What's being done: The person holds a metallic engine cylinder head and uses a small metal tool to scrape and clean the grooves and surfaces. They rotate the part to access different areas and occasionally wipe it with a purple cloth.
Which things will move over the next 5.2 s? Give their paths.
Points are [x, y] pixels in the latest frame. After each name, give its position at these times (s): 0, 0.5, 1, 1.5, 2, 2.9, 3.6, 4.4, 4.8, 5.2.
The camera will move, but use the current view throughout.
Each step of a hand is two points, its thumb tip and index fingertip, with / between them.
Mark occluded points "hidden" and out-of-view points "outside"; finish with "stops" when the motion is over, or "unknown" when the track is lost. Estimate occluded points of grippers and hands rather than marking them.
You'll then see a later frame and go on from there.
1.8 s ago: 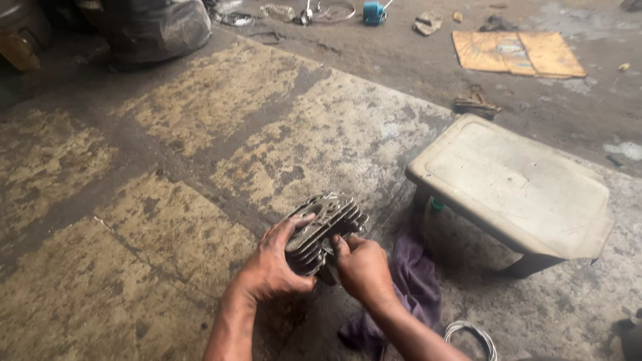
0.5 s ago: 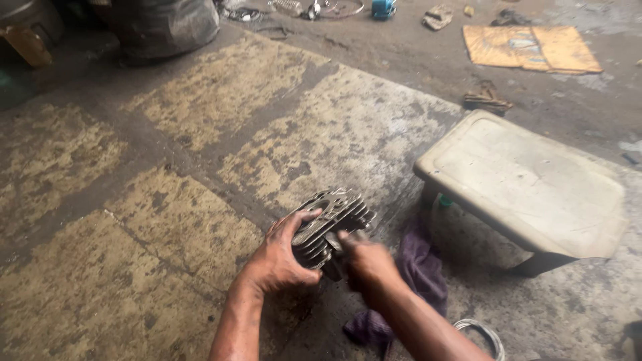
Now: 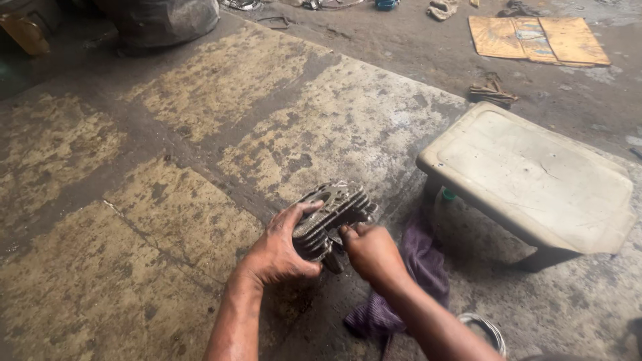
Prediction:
finned metal engine cylinder head: [332, 221] [330, 225] [331, 224] [332, 227] [330, 225] [331, 227] [332, 224] [336, 221] [338, 221] [344, 230]
purple cloth: [419, 273] [419, 273] [419, 273] [419, 273] [419, 273] [419, 273] [419, 273] [419, 273] [380, 288] [429, 261]
small metal scraping tool: [337, 238] hidden hidden hidden hidden hidden hidden hidden hidden outside
left hand: [316, 271]/[316, 205] [316, 271]/[317, 205] [314, 272]/[316, 208] [317, 271]/[317, 207] [318, 271]/[318, 207] [320, 275]/[319, 209] [321, 273]/[319, 208] [323, 272]/[320, 206] [339, 284]/[335, 213] [339, 283]/[338, 214]
right hand: [344, 228]/[345, 242] [342, 230]/[350, 242] [343, 232]/[351, 244] [350, 229]/[355, 243] [351, 233]/[350, 240] [348, 230]/[350, 237] [350, 235]/[346, 240] [348, 239]/[352, 249] [381, 296]/[370, 283] [431, 245]/[428, 239]

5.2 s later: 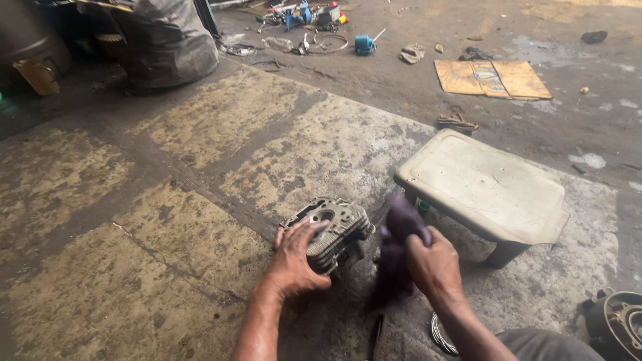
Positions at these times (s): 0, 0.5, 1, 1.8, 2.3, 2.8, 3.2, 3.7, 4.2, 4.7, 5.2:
finned metal engine cylinder head: [332, 236] [327, 231] [325, 231] [321, 227] [323, 234] [322, 231] [321, 232] [316, 227] [323, 234] stops
purple cloth: [399, 249] [356, 257] [348, 249] [334, 252] [373, 276] [380, 260] [393, 250] stops
small metal scraping tool: [376, 337] [376, 337] [376, 337] [376, 337] [376, 337] [376, 337] [365, 285] [355, 241] [352, 231] [353, 217] [348, 216]
left hand: [328, 284]/[326, 222] [325, 283]/[323, 223] [325, 281]/[321, 222] [318, 277]/[317, 217] [316, 268]/[311, 214] [324, 264]/[305, 214] [325, 265]/[299, 214] [332, 260]/[296, 220] [339, 217]/[316, 185] [319, 227]/[313, 185] [321, 225]/[311, 189]
right hand: [407, 245]/[405, 242] [361, 285]/[359, 277] [354, 282]/[354, 243] [348, 294]/[341, 249] [331, 282]/[349, 245] [409, 273]/[399, 241] [391, 335]/[390, 319] [365, 254]/[368, 252] [345, 247]/[346, 248] [344, 240]/[348, 247] [342, 240]/[345, 243]

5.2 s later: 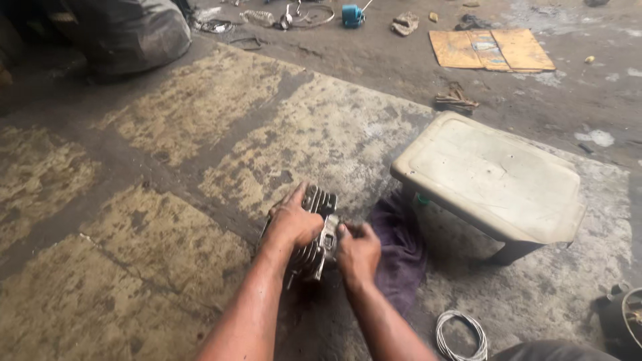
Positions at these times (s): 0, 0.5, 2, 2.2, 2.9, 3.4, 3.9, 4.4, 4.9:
finned metal engine cylinder head: [314, 234] [311, 233] [310, 230] [310, 227] [313, 234] [312, 232] [312, 229] [310, 231] [311, 220]
small metal scraping tool: [344, 226] [340, 228] [342, 242] [346, 227] [335, 260] [342, 241] [342, 229] [337, 235] [334, 241]
left hand: [315, 220]/[301, 179] [318, 218]/[299, 174] [309, 221]/[304, 176] [308, 220]/[303, 173] [309, 219]/[306, 174] [310, 223]/[308, 177] [310, 222]/[313, 185] [308, 223]/[307, 178] [308, 215]/[310, 168]
right hand: [338, 235]/[342, 237] [337, 231]/[343, 233] [335, 243]/[342, 250] [336, 238]/[344, 238] [332, 245]/[335, 246] [338, 244]/[341, 247] [335, 244]/[342, 238] [330, 244]/[334, 244] [332, 234]/[337, 234]

